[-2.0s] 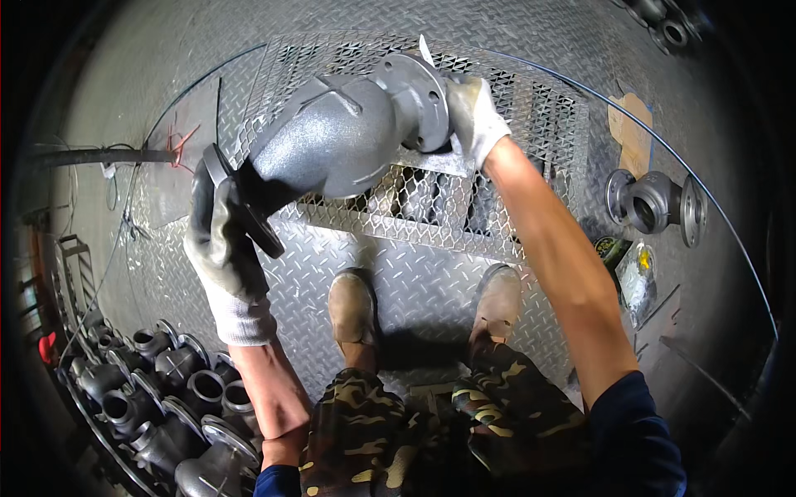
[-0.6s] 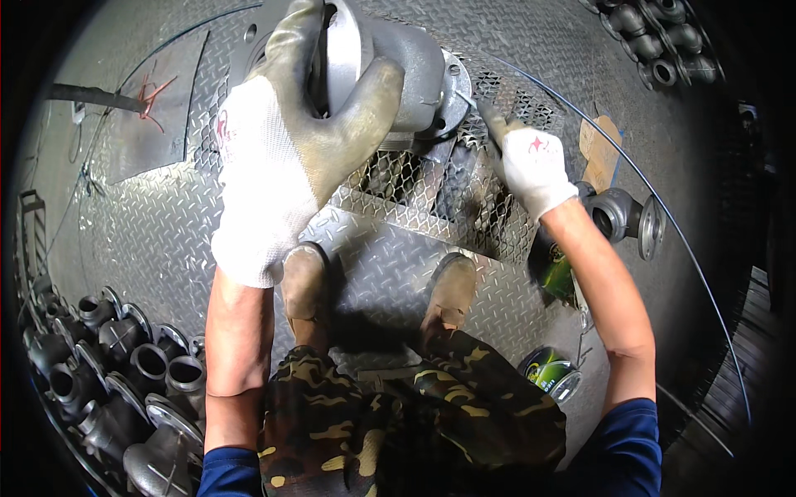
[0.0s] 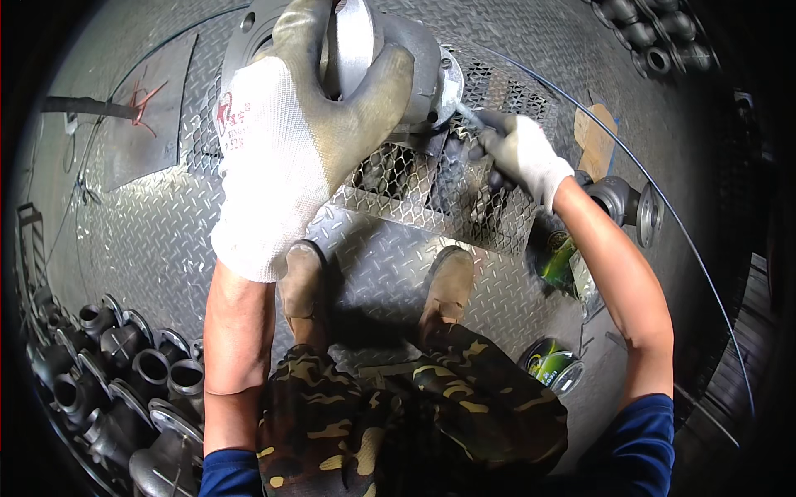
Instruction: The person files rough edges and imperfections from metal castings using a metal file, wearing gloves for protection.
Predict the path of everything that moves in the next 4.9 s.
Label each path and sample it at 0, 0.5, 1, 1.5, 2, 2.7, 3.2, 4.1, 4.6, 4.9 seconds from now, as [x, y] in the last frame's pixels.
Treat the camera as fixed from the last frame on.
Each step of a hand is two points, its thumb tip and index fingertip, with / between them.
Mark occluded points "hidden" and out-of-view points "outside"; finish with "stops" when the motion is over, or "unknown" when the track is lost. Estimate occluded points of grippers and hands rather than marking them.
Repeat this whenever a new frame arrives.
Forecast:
gray flanged metal valve casting: [388, 68] [401, 66] [417, 66] [427, 68] [424, 66] [380, 82] [313, 113] [355, 140] [343, 125] [342, 121]
flat pointed metal file: [468, 114] [458, 118] [465, 112] [467, 101] [457, 118] [489, 102] [421, 43] [459, 64] [449, 50] [438, 38]
left hand: [377, 52]/outside [436, 39]/outside [438, 31]/outside [471, 49]/outside [433, 58]/outside [314, 115]/[255, 41] [203, 168]/[207, 141] [231, 152]/[260, 146] [219, 146]/[247, 137] [234, 175]/[240, 151]
right hand: [487, 136]/[479, 118] [485, 157]/[475, 123] [488, 136]/[476, 107] [497, 136]/[491, 106] [485, 152]/[474, 122] [491, 124]/[480, 121] [426, 73]/[418, 73] [464, 90]/[458, 92] [460, 73]/[460, 79] [448, 74]/[452, 71]

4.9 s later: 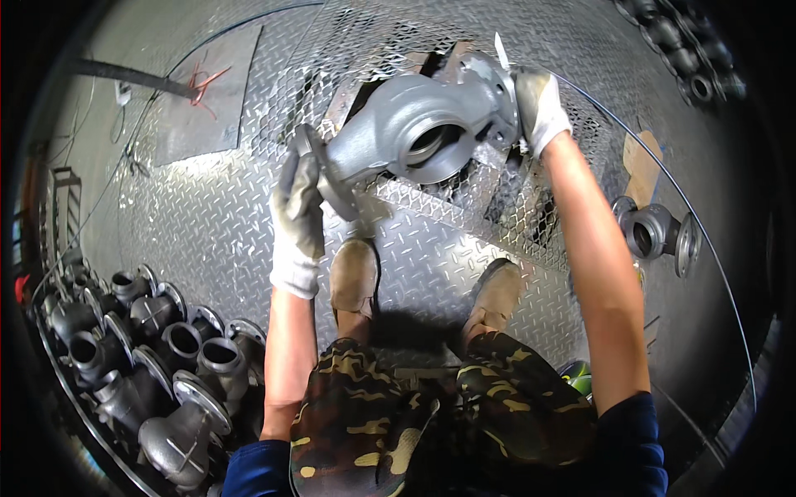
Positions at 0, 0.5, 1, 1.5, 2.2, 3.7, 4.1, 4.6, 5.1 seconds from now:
gray flanged metal valve casting: [413, 127] [415, 112] [406, 84] [425, 142] [416, 116] [433, 115] [423, 125] [412, 132] [414, 132]
flat pointed metal file: [502, 55] [513, 62] [516, 44] [549, 157] [522, 73] [519, 48] [533, 68] [422, 170] [383, 156]
left hand: [306, 164]/[310, 143] [288, 104]/[301, 94] [292, 99]/[308, 94] [314, 136]/[328, 127] [303, 124]/[321, 114] [318, 118]/[330, 108] [325, 141]/[322, 124] [332, 159]/[321, 134] [339, 151]/[323, 131]
right hand: [511, 91]/[515, 89] [517, 91]/[505, 87] [512, 70]/[503, 68] [525, 100]/[526, 102] [525, 97]/[516, 95] [523, 60]/[529, 65] [539, 95]/[535, 93] [459, 206]/[436, 153] [437, 193]/[405, 151]

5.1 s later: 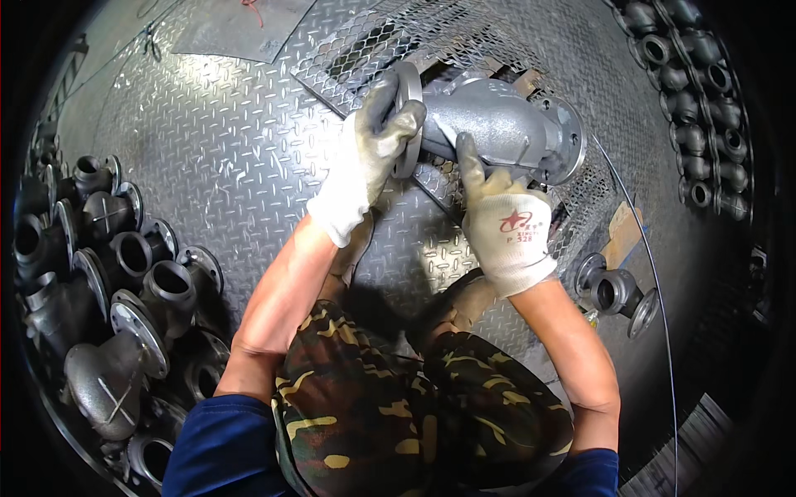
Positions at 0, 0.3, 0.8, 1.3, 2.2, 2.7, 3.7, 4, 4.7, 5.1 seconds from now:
gray flanged metal valve casting: [488, 127] [487, 125] [487, 124] [488, 124] [490, 105] [481, 95] [477, 109] [474, 102] [472, 85] [484, 113]
flat pointed metal file: [448, 134] [440, 135] [455, 123] [445, 151] [594, 134] [574, 98] [564, 95] [558, 88] [559, 82] [579, 117]
left hand: [419, 110]/[391, 84] [424, 107]/[394, 84] [429, 104]/[400, 81] [424, 104]/[396, 77] [397, 53]/[403, 53] [373, 81]/[384, 68] [384, 53]/[392, 58] [385, 36]/[397, 43] [372, 28]/[389, 28] [380, 45]/[400, 46]
right hand: [482, 188]/[471, 140] [469, 186]/[466, 140] [485, 178]/[482, 139] [459, 175]/[446, 183] [584, 152]/[577, 149] [562, 121]/[556, 116] [554, 116]/[558, 127] [553, 106]/[556, 113] [554, 98]/[546, 99] [571, 131]/[563, 136]

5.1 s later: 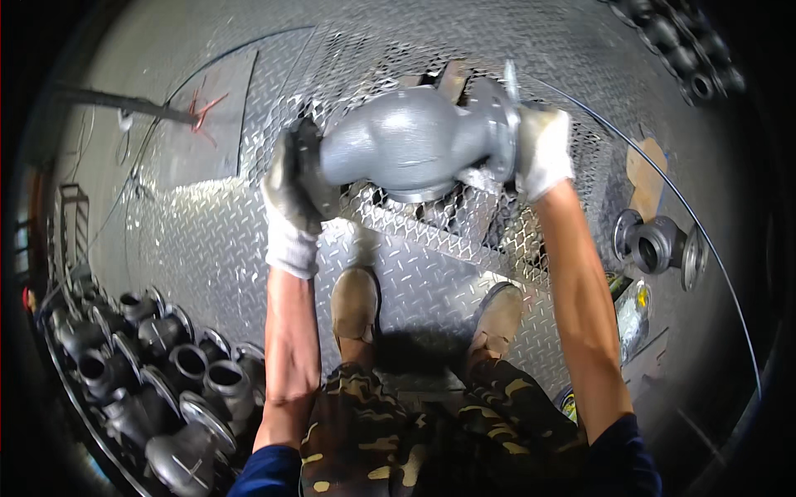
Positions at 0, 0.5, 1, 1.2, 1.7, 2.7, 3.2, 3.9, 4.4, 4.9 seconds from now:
gray flanged metal valve casting: [404, 143] [493, 179] [496, 183] [465, 185] [517, 282] [436, 146] [474, 168] [525, 214] [519, 207] [493, 176]
flat pointed metal file: [511, 84] [626, 84] [563, 45] [548, 20] [625, 168] outside [554, 146] [611, 327] [605, 325] [600, 334]
left hand: [276, 142]/[299, 127] [370, 152]/[406, 149] [415, 182]/[390, 128] [381, 170]/[370, 134] [472, 272]/[480, 200] [388, 213]/[419, 206] [406, 251]/[345, 175] [505, 202]/[559, 139] [509, 208]/[538, 124] [477, 187]/[501, 111]
right hand: [511, 104]/[508, 114] [631, 127]/[621, 122] [586, 102]/[562, 112] [569, 67]/[563, 67] [605, 217]/[598, 207] [445, 14]/[441, 15] [551, 171]/[542, 162] [604, 342]/[594, 334] [605, 328]/[596, 322] [611, 321]/[601, 313]

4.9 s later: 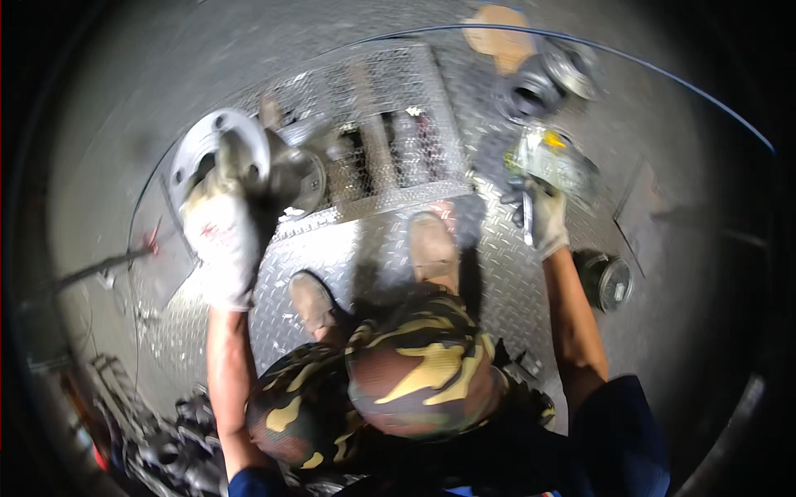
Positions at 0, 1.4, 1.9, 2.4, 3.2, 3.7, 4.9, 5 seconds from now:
gray flanged metal valve casting: [255, 168] [205, 198] [194, 208] [222, 212] [213, 200] [218, 171] [167, 202] [155, 215]
flat pointed metal file: [527, 199] [255, 101] [251, 110] [271, 100] [254, 101] [280, 81] [292, 119] [268, 133]
left hand: [258, 180]/[219, 139] [147, 220]/[124, 219] [159, 243]/[133, 240] [156, 254]/[148, 252] [153, 255]/[142, 242] [160, 211]/[132, 215] [176, 180]/[129, 186] [157, 206]/[122, 194]
right hand: [528, 180]/[514, 180] [263, 114]/[274, 113] [266, 127]/[258, 132] [288, 117]/[290, 119] [276, 116]/[281, 118] [277, 97]/[282, 100] [315, 123]/[307, 111] [293, 135]/[280, 124]

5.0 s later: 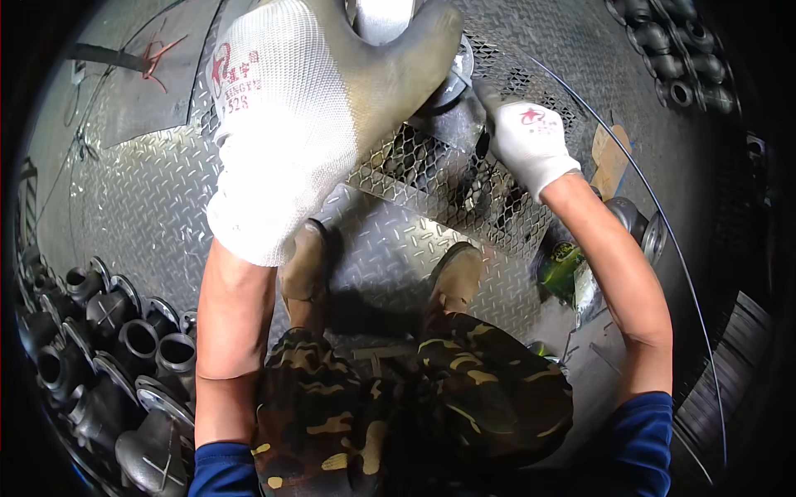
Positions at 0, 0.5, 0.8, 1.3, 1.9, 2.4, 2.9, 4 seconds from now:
gray flanged metal valve casting: [404, 40] [420, 33] [431, 24] [437, 28] [447, 32] [448, 35] [394, 40] [445, 97]
flat pointed metal file: [463, 78] [461, 97] [454, 95] [457, 109] [462, 104] [462, 93] [491, 81] [546, 93]
left hand: [479, 57]/outside [490, 8]/outside [536, 46]/outside [543, 30]/outside [527, 24]/outside [547, 55]/outside [351, 28]/outside [357, 105]/[349, 69]
right hand: [490, 112]/[480, 83] [494, 130]/[483, 99] [493, 131]/[486, 98] [476, 128]/[469, 113] [470, 135]/[472, 111] [484, 124]/[481, 114] [484, 102]/[471, 99] [517, 117]/[520, 120]

